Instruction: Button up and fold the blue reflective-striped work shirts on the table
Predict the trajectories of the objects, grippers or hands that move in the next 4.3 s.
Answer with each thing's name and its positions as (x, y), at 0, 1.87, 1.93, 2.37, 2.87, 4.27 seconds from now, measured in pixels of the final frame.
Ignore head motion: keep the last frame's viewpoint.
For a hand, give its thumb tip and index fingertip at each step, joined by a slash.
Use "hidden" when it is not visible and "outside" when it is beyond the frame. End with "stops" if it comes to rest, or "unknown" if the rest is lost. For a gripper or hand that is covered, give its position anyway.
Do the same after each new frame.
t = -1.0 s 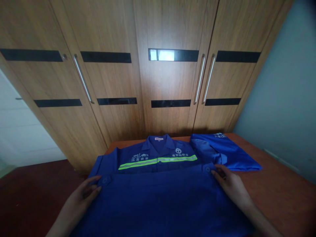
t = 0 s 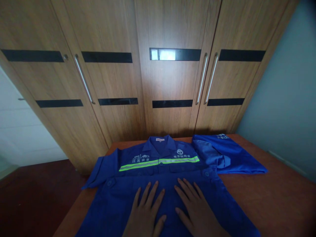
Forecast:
blue work shirt with reflective stripe: (160, 188) (159, 186) (159, 186) (159, 186) (159, 186) (154, 188)
left hand: (161, 214)/(166, 192) (159, 216)/(164, 193) (159, 216)/(163, 193) (159, 215)/(163, 193) (159, 216)/(164, 193) (83, 162)/(88, 171)
right hand: (179, 209)/(174, 188) (219, 151)/(219, 150) (218, 151)/(217, 150) (211, 148)/(208, 150) (186, 183)/(184, 168) (182, 179)/(180, 166)

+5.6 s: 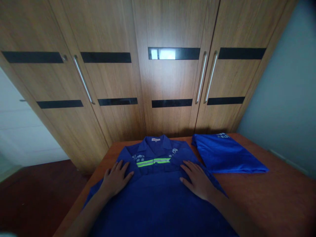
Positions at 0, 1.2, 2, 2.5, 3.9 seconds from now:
blue work shirt with reflective stripe: (156, 187) (155, 180) (156, 200) stops
left hand: (133, 170)/(129, 162) (129, 147)/(128, 148) (97, 188)/(100, 188) (108, 221)/(117, 212) (159, 213)/(163, 189)
right hand: (182, 177)/(181, 166) (180, 143)/(179, 141) (211, 169)/(207, 169) (212, 210)/(200, 203) (167, 221)/(157, 198)

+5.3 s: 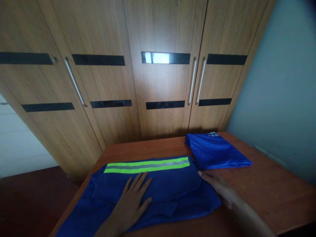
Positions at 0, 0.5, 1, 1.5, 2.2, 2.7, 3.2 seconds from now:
blue work shirt with reflective stripe: (148, 191) (146, 191) (150, 190) (154, 188) (166, 187) (157, 192) (152, 195)
left hand: (149, 199)/(153, 179) (148, 182)/(149, 168) (159, 171)/(158, 161) (168, 226)/(174, 205) (178, 216)/(181, 193) (138, 208)/(144, 188) (133, 187)/(136, 186)
right hand: (199, 171)/(193, 176) (191, 173)/(187, 168) unknown

